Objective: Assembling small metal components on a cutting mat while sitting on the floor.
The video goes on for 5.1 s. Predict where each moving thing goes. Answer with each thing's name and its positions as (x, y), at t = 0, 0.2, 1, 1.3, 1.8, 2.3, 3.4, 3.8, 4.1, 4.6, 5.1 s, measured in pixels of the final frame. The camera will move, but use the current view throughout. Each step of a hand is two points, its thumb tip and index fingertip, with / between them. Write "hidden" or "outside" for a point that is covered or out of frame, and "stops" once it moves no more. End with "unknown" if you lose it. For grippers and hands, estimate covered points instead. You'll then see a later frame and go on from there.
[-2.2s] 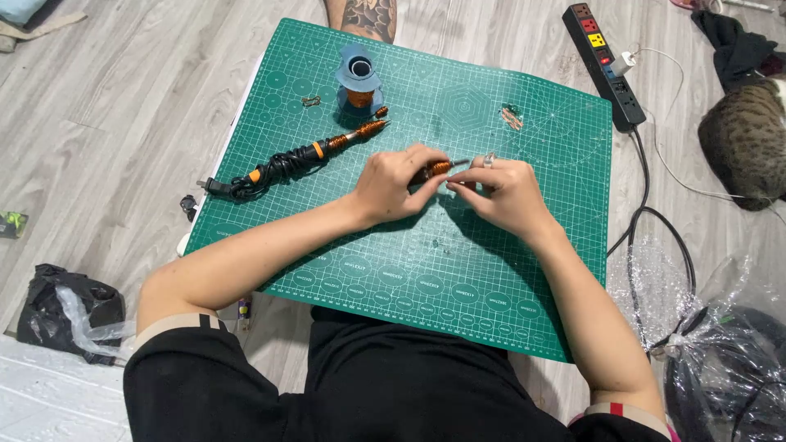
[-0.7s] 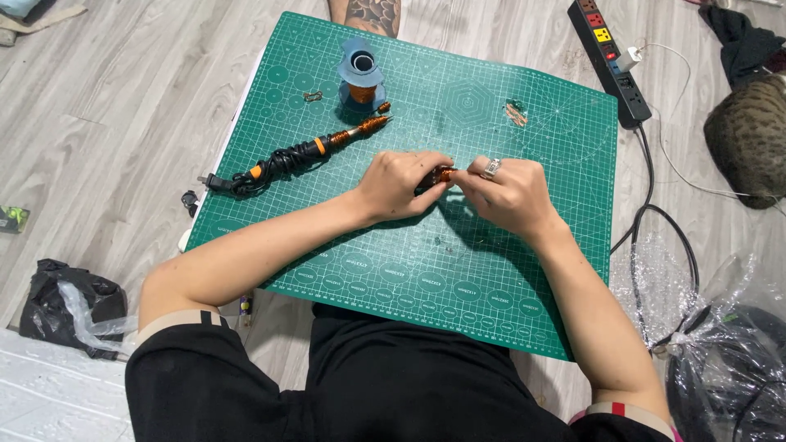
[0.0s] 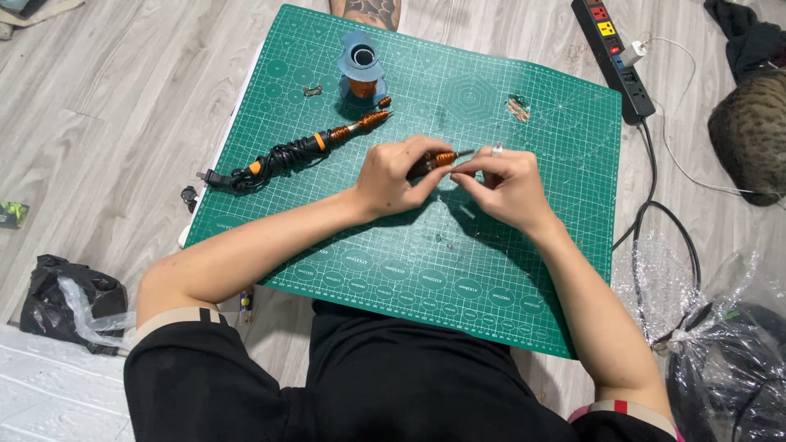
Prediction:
screwdriver wound with copper wire: (440, 160) (440, 158) (446, 181) (446, 180) (442, 163) (440, 181) (441, 166) (442, 166) (443, 169) (445, 185) (437, 156)
left hand: (449, 167)/(450, 148) (447, 165)/(449, 147) (449, 189)/(449, 172) (452, 189)/(457, 168) (447, 171)/(448, 153) (445, 186)/(447, 173) (448, 174)/(446, 156) (448, 173)/(446, 157) (448, 176)/(448, 159) (449, 193)/(449, 175) (441, 164)/(445, 145)

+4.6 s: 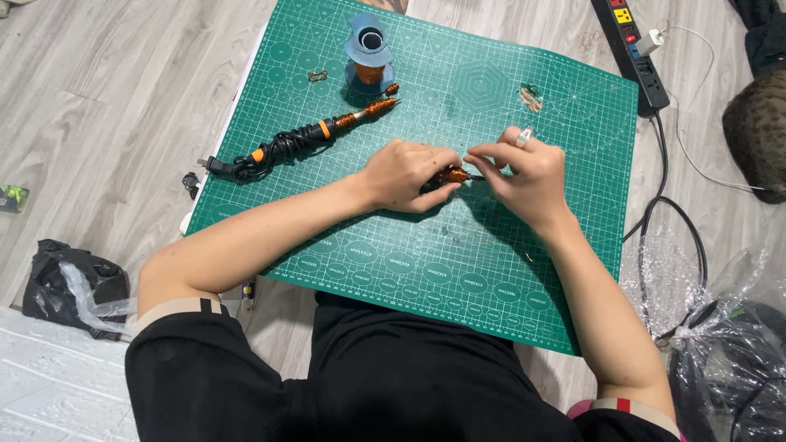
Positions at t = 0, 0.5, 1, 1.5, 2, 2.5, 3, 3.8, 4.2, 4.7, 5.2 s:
screwdriver wound with copper wire: (452, 176) (445, 146) (448, 161) (454, 178) (446, 144) (451, 154) (454, 157) (451, 167) (453, 176) (449, 153) (454, 184)
left hand: (456, 184)/(457, 166) (449, 153)/(453, 134) (453, 168)/(453, 151) (459, 185)/(463, 164) (453, 153)/(450, 134) (455, 160)/(456, 146) (454, 163)/(459, 150) (455, 175)/(455, 158) (455, 183)/(466, 160) (454, 160)/(454, 145) (458, 192)/(458, 174)
right hand: (470, 151)/(473, 155) (465, 159)/(461, 165) (466, 154)/(469, 169) (471, 151)/(472, 153) (467, 161)/(463, 167) (466, 159)/(468, 169) (465, 160)/(468, 171) (476, 144)/(472, 146) (468, 159)/(466, 158) (475, 152)/(469, 161) (474, 143)/(477, 152)

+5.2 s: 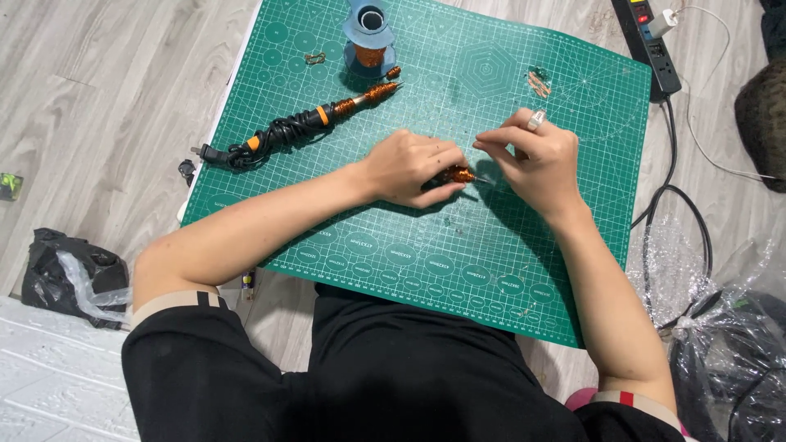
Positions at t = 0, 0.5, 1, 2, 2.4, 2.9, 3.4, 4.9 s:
screwdriver wound with copper wire: (458, 176) (449, 130) (447, 126) (452, 151) (456, 164) (449, 134) (454, 145) (453, 143)
left hand: (462, 184)/(463, 165) (457, 139)/(462, 118) (456, 133)/(457, 115) (458, 162)/(459, 144) (460, 173)/(460, 153) (457, 142)/(458, 123) (458, 154)/(455, 134) (461, 151)/(458, 134)
right hand: (480, 133)/(483, 142) (471, 138)/(469, 138) (466, 153)/(463, 156) (469, 138)/(475, 147) (477, 131)/(478, 138) (464, 156)/(464, 156) (471, 147)/(473, 158) (474, 156)/(469, 156)

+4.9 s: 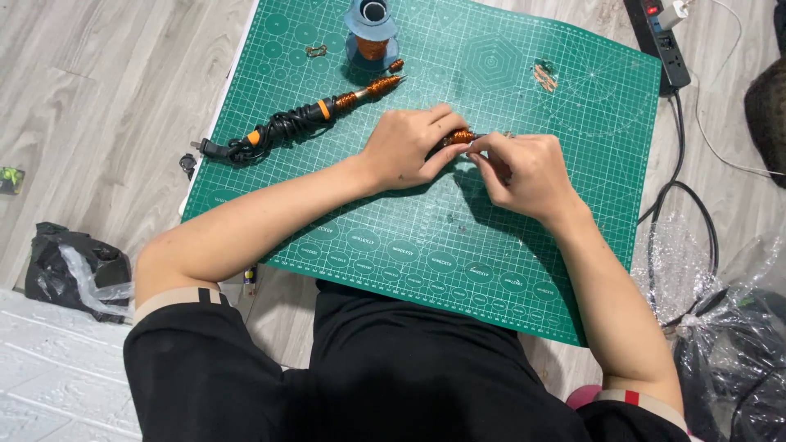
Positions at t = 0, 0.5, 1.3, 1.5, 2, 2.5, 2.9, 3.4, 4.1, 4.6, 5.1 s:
screwdriver wound with copper wire: (457, 138) (457, 149) (459, 158) (453, 131) (458, 141) (458, 141) (460, 143) (458, 165) (458, 136) (457, 145) (461, 148)
left hand: (465, 146)/(462, 129) (462, 157)/(459, 141) (464, 167)/(476, 143) (463, 140)/(464, 121) (460, 149)/(459, 130) (461, 148)/(456, 132) (463, 149)/(454, 136) (465, 174)/(472, 148) (460, 146)/(459, 125) (460, 153)/(459, 133) (463, 155)/(458, 142)

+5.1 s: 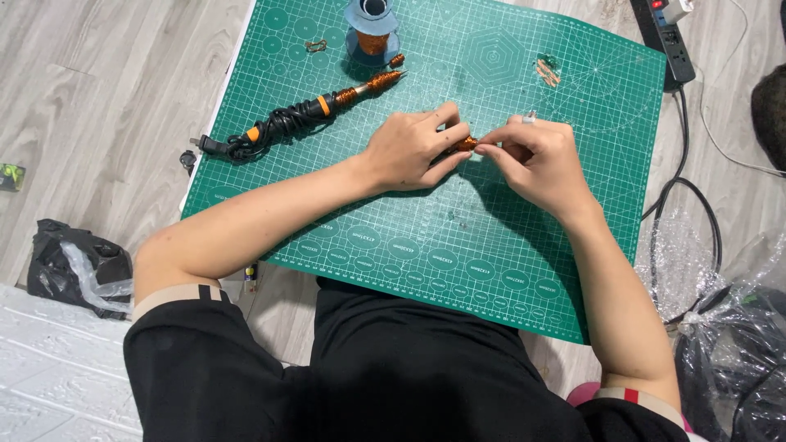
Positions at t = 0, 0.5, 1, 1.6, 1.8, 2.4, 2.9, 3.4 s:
screwdriver wound with copper wire: (464, 145) (463, 171) (458, 146) (451, 115) (452, 111) (459, 135) (463, 135) (463, 128)
left hand: (467, 152)/(462, 139) (466, 179)/(470, 158) (467, 155)/(463, 140) (461, 123)/(460, 105) (459, 119)/(463, 106) (467, 143)/(467, 125) (471, 142)/(471, 125) (470, 136)/(471, 117)
right hand: (483, 146)/(485, 148) (479, 144)/(486, 145) (475, 146)/(474, 142) (474, 138)/(461, 144) (482, 139)/(470, 129) (486, 191)/(485, 196) (421, 394)/(421, 394) outside

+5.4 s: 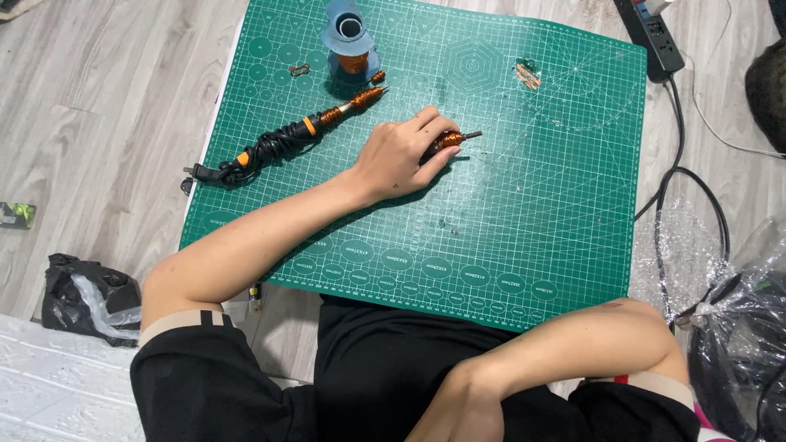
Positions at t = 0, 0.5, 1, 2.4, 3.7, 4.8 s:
screwdriver wound with copper wire: (448, 140) (447, 141) (447, 143) (426, 117) (433, 144) (443, 157)
left hand: (454, 146)/(452, 130) (455, 147)/(454, 131) (455, 151)/(455, 134) (440, 122)/(439, 108) (445, 149)/(449, 128) (451, 165)/(457, 143)

